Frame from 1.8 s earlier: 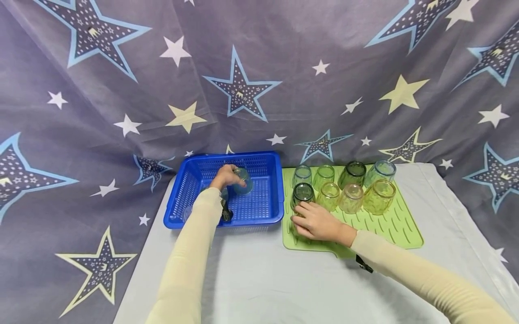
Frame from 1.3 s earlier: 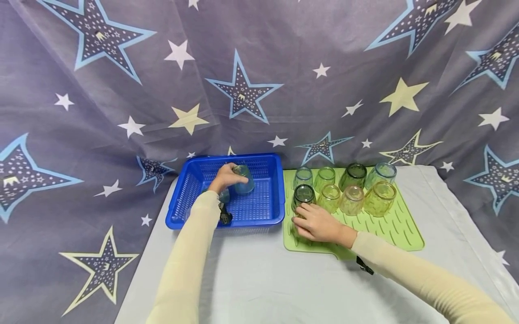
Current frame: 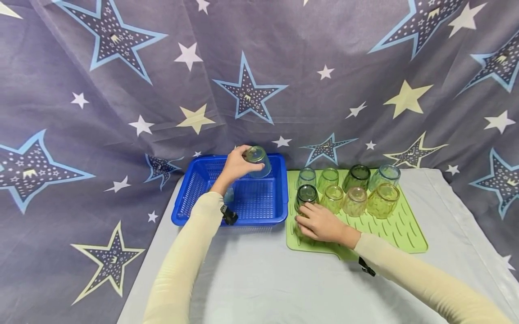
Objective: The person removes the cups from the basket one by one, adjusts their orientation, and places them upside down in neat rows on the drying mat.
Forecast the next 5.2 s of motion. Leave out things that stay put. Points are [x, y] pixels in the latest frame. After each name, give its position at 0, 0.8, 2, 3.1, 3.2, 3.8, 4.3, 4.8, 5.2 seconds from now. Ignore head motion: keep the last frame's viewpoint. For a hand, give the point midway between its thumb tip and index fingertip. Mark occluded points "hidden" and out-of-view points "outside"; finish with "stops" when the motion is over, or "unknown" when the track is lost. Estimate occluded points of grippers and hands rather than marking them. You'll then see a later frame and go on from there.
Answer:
light green glass cup: [257, 161] [274, 158] [292, 166] [295, 174] [294, 174] [300, 177] [310, 178] [321, 181] [326, 186]
left hand: [253, 160] [270, 156] [289, 165] [292, 177] [292, 178] [280, 171] [250, 170] [225, 175] [219, 181]
right hand: [291, 221] [290, 221] [288, 169] [281, 168] [281, 169] [286, 164] [295, 164] [304, 168] [309, 174]

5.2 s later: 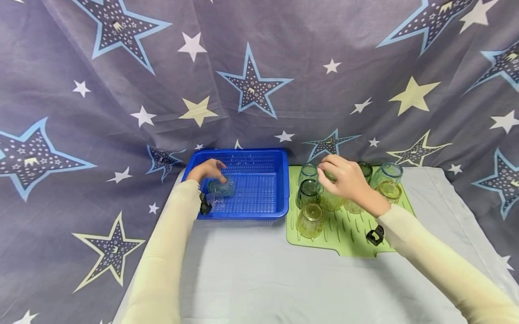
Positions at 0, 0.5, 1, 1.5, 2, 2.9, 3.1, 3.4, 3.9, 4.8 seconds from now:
light green glass cup: [329, 183] [335, 191] [336, 196] [336, 204] [337, 212] [337, 215] stops
right hand: [312, 170] [319, 179] [319, 182] [320, 192] [321, 201] [320, 208] stops

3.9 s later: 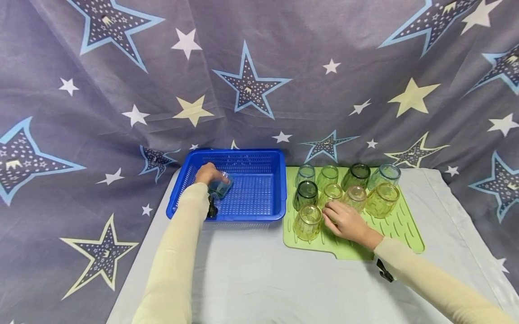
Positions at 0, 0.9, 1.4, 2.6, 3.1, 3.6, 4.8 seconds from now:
gray-green glass cup: [221, 184] [221, 185] [221, 186] [245, 160] [254, 159] [268, 156] [297, 165]
left hand: [216, 177] [220, 180] [219, 178] [237, 155] [240, 148] [254, 145] [290, 165]
right hand: [315, 213] [317, 213] [317, 213] [315, 214] [315, 214] [311, 192] [275, 187]

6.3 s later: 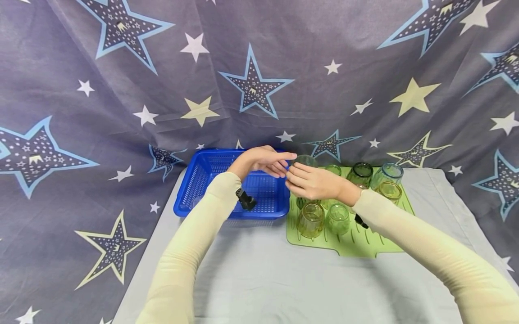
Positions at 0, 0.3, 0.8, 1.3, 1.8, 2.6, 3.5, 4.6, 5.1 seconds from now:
gray-green glass cup: [304, 168] [308, 168] [319, 166] [331, 163] [342, 167] [353, 176] [362, 192] [362, 204] [364, 212]
left hand: [284, 162] [276, 161] [257, 164] [241, 165] [221, 176] [204, 187] [203, 181] stops
right hand: [282, 186] [286, 180] [299, 166] [313, 157] [323, 161] [335, 166] [346, 183] [346, 193] [348, 202]

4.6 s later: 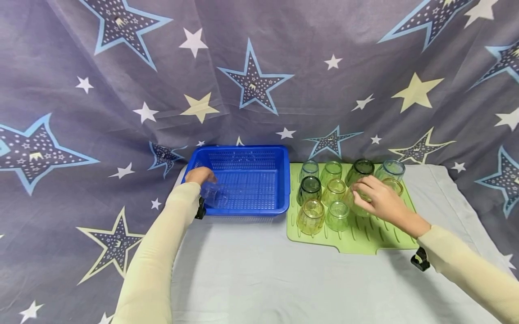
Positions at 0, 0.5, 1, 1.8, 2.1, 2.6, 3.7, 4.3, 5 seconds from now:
gray-green glass cup: [362, 202] [365, 209] [363, 213] [364, 215] stops
clear colorless cup: [212, 194] [214, 194] [212, 193] [211, 194] [212, 194] [213, 194] [216, 194] [222, 190] [242, 166]
left hand: [200, 178] [202, 177] [203, 177] [203, 181] [204, 181] [206, 183] [210, 190] [216, 184] [240, 164]
right hand: [346, 191] [348, 199] [345, 207] stops

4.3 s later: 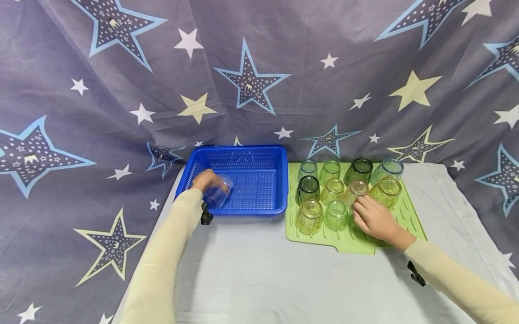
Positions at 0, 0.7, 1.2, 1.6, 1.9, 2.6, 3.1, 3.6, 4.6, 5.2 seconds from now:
clear colorless cup: [219, 190] [239, 166] [248, 157] [258, 152] [264, 150] [276, 148] [286, 147] [296, 146] [300, 147] [300, 148]
left hand: [214, 184] [237, 163] [246, 155] [255, 151] [261, 148] [273, 146] [283, 145] [293, 144] [299, 146] [297, 146]
right hand: [346, 210] [345, 210] [345, 210] [344, 210] [344, 210] [338, 170] [313, 137] [289, 135] [287, 140] [287, 139]

